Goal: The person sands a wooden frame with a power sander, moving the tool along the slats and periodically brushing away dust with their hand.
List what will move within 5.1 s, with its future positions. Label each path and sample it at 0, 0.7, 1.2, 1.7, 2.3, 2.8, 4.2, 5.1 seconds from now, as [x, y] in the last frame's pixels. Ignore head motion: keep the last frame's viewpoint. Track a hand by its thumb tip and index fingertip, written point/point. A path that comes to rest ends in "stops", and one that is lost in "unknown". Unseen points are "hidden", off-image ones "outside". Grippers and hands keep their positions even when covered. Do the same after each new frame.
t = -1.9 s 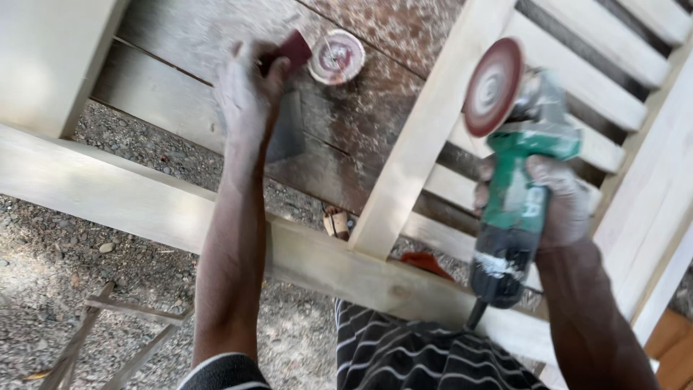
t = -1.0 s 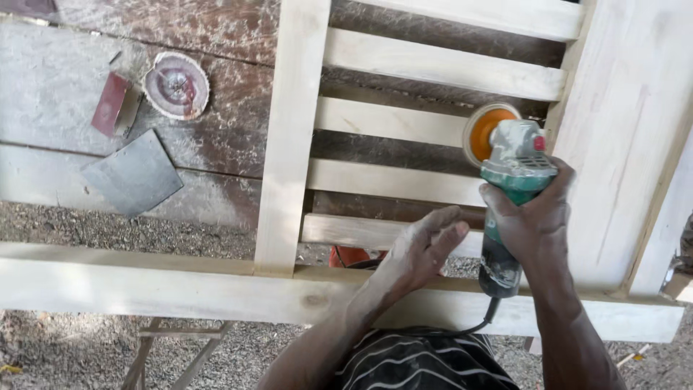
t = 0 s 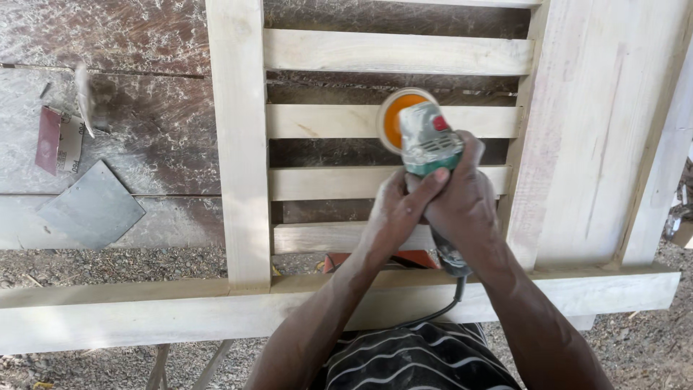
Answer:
green angle grinder sander: [435, 173] [458, 165] [346, 166] [450, 156] [345, 159] [324, 142] [312, 170] [375, 173]
left hand: [438, 174]/[438, 170] [467, 159]/[457, 169] [350, 165]/[356, 157] [447, 149]/[439, 167] [330, 154]/[349, 151] [307, 140]/[331, 144] [302, 167]/[324, 173] [370, 171]/[382, 165]
right hand: [409, 174]/[454, 134] [433, 163]/[482, 127] [339, 176]/[367, 127] [421, 155]/[475, 119] [332, 168]/[371, 124] [308, 147]/[351, 107] [304, 177]/[336, 138] [368, 178]/[398, 139]

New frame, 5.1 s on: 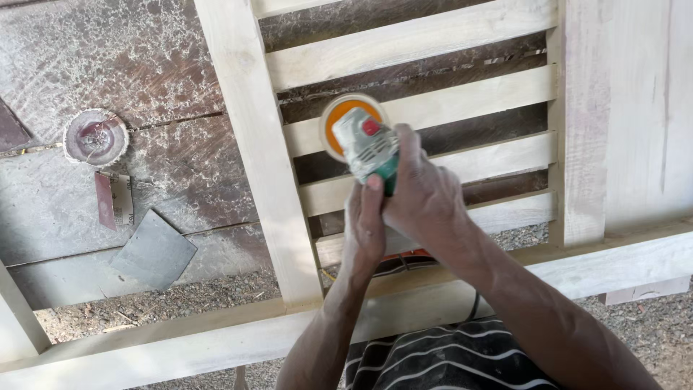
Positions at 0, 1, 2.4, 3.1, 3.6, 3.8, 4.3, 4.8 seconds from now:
green angle grinder sander: [381, 173] [489, 155] [557, 140] [570, 133] [584, 127] [579, 147] [585, 149] [550, 138]
left hand: [369, 175]/[389, 161] [486, 151]/[483, 146] [571, 124]/[550, 134] [590, 114]/[558, 125] [593, 114]/[566, 127] [594, 135]/[569, 128] [600, 138]/[573, 133] [556, 129]/[542, 124]
right hand: [376, 179]/[400, 131] [472, 158]/[516, 117] [534, 151]/[592, 98] [552, 142]/[610, 87] [558, 135]/[621, 86] [559, 152]/[615, 103] [564, 156]/[621, 111] [537, 146]/[586, 96]

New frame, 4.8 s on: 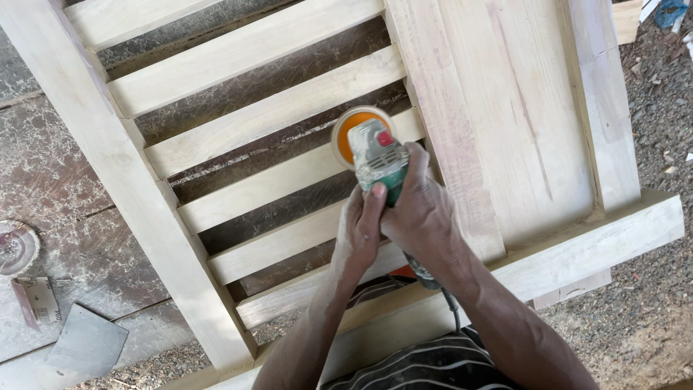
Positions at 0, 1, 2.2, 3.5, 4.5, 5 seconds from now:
green angle grinder sander: [387, 186] [366, 153] [353, 140] [222, 181] [229, 169] [227, 175]
left hand: [376, 183]/[388, 171] [348, 148]/[369, 167] [251, 192]/[264, 184] [188, 194]/[231, 192] [194, 178]/[235, 182] [192, 188]/[235, 189]
right hand: [377, 195]/[410, 147] [344, 159]/[385, 111] [326, 143]/[368, 99] [212, 193]/[241, 142] [212, 177]/[247, 134] [215, 185]/[245, 143]

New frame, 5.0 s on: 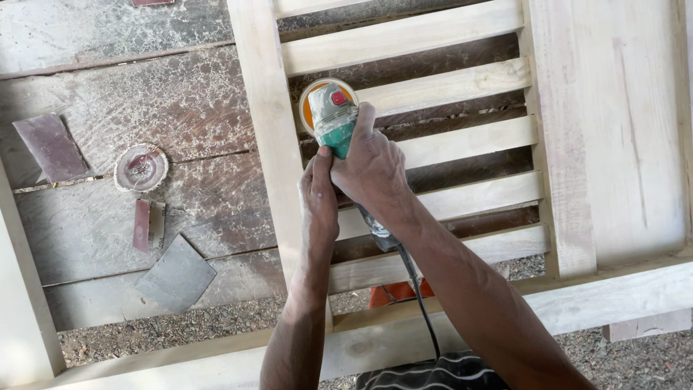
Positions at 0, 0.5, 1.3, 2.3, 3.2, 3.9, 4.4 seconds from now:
green angle grinder sander: [344, 143] [344, 142] [517, 97] [531, 107] [540, 73] [437, 72] [422, 71]
left hand: [317, 148]/[346, 158] [321, 152]/[353, 155] [367, 114]/[336, 80] [373, 121]/[327, 84] [400, 140]/[357, 95] [363, 131]/[346, 108] [375, 138]/[325, 111]
right hand: [330, 152]/[365, 116] [342, 153]/[376, 106] [493, 97]/[544, 62] [503, 108]/[555, 72] [508, 73]/[571, 29] [409, 74]/[454, 34] [399, 76]/[435, 38]

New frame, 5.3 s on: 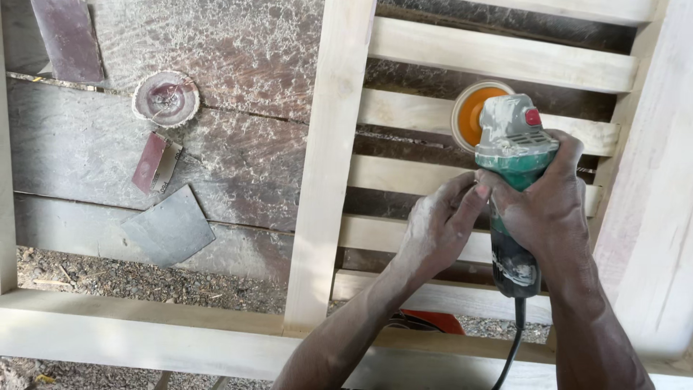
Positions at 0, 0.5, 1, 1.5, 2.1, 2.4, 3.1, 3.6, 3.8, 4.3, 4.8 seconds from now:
green angle grinder sander: [513, 179] [451, 160] [439, 153] [444, 154] [436, 150] [438, 163] [488, 172] [611, 182] [611, 173] [566, 171] [617, 189]
left hand: [482, 189]/[471, 181] [431, 156]/[451, 172] [416, 152]/[436, 174] [420, 151]/[436, 170] [412, 149]/[432, 168] [413, 160]/[434, 167] [451, 181]/[435, 167] [476, 178]/[452, 110] [463, 168]/[433, 105] [444, 165]/[454, 118] [462, 161]/[445, 111]
right hand: [481, 177]/[543, 141] [434, 166]/[479, 125] [421, 163]/[466, 122] [422, 160]/[468, 120] [417, 156]/[465, 120] [418, 170]/[465, 128] [464, 181]/[520, 140] [584, 166]/[659, 150] [584, 157]/[651, 142] [539, 170]/[595, 141] [591, 177]/[660, 169]

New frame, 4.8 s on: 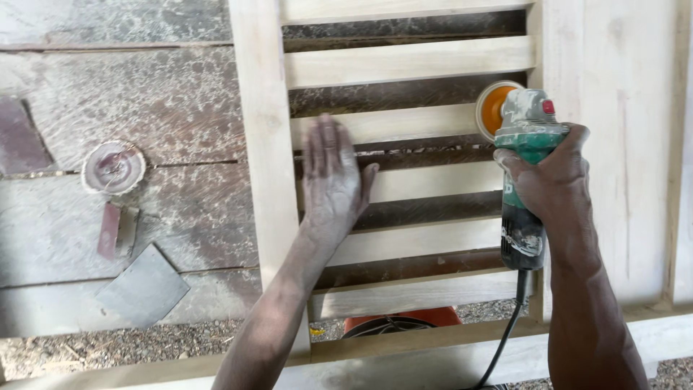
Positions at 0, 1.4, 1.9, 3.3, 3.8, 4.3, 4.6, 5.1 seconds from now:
green angle grinder sander: [526, 163] [398, 186] [444, 131] [365, 106] [418, 106] [525, 98] [525, 93] [516, 93]
left hand: [378, 166]/[340, 125] [358, 200]/[345, 178] [356, 174]/[324, 133] [307, 143]/[279, 113] [300, 142]/[272, 111] [295, 137]/[265, 109] stops
right hand: [500, 155]/[559, 135] [374, 191]/[421, 145] [415, 127]/[469, 97] [341, 109]/[389, 61] [395, 107]/[446, 68] [504, 88]/[565, 64] [502, 78]/[561, 55] [492, 83]/[547, 57]

